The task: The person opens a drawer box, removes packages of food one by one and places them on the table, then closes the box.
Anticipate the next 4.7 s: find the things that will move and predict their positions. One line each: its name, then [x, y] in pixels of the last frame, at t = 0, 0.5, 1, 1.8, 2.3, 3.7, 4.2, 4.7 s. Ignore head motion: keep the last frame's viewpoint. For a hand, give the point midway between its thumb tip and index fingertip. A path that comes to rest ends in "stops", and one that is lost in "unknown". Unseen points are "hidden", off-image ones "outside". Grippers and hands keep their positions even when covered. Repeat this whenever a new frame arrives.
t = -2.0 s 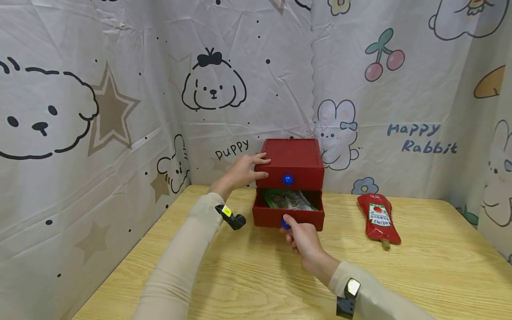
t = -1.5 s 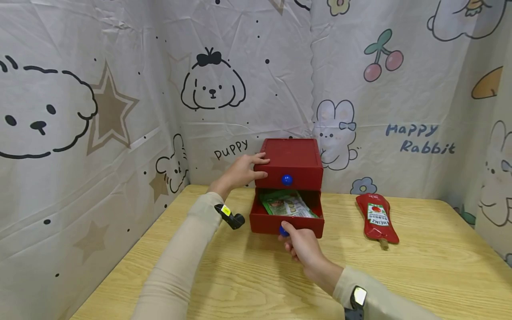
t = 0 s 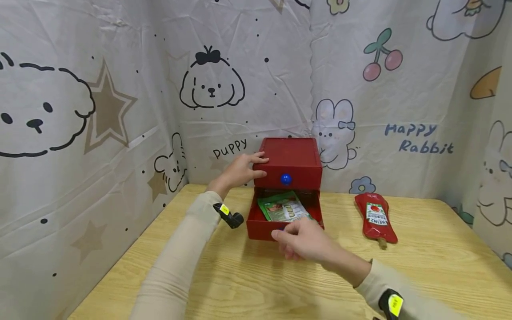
green food packet: [284, 209] [284, 209] [272, 207] [283, 210] [290, 203] [392, 178] [421, 199] [411, 210]
right hand: [275, 237] [269, 205] [271, 208] [271, 208] [277, 200] [386, 174] [415, 204] [408, 216]

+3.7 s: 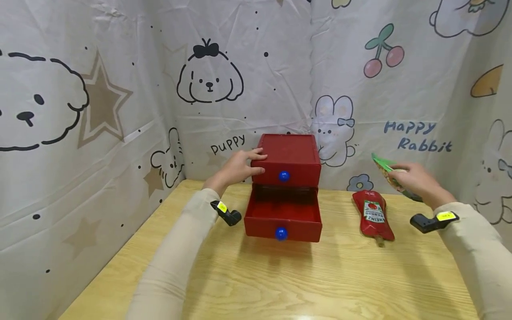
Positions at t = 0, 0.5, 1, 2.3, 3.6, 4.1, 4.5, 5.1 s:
green food packet: [392, 177] [420, 199] [410, 210] [415, 220] stops
right hand: [384, 172] [413, 203] [406, 214] [375, 178] [276, 221] [274, 248] [274, 236] [275, 228]

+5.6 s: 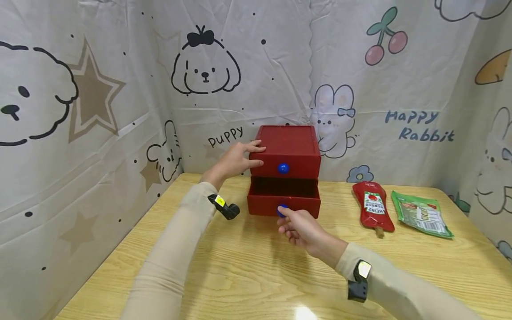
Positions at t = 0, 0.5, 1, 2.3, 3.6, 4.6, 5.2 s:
red middle drawer with blue knob: [284, 199] [284, 194] [284, 188] stops
red bottom drawer with blue knob: hidden hidden [272, 207] [281, 205] [283, 204] [282, 218] [282, 230]
right hand: [276, 215] [276, 209] [277, 199] [283, 207] [278, 209] [276, 226] [275, 241]

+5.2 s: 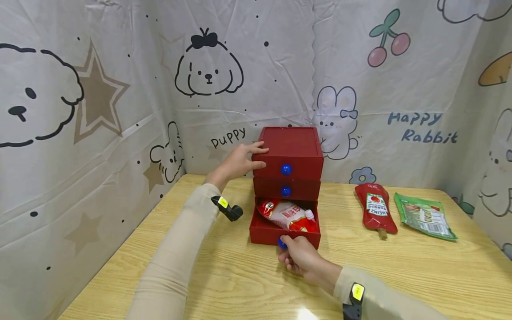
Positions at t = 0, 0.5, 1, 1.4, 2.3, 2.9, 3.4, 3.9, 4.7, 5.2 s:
red bottom drawer with blue knob: [285, 231] [286, 238] [285, 244] stops
red and white sugar pouch: [287, 216] [287, 216] [287, 216] [287, 216] [280, 226] [281, 224] [283, 220] [322, 218] [410, 271] [410, 275]
right hand: [278, 242] [278, 249] [279, 257] [273, 263] [274, 225] [275, 221] [279, 214] [316, 213] [392, 261] [390, 266]

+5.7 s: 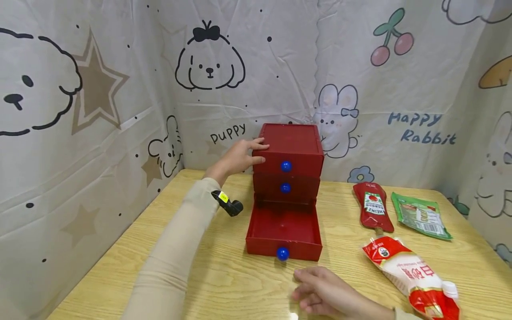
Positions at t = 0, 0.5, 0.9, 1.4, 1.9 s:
red bottom drawer with blue knob: [284, 236] [283, 222] [283, 215] [284, 208] [284, 202]

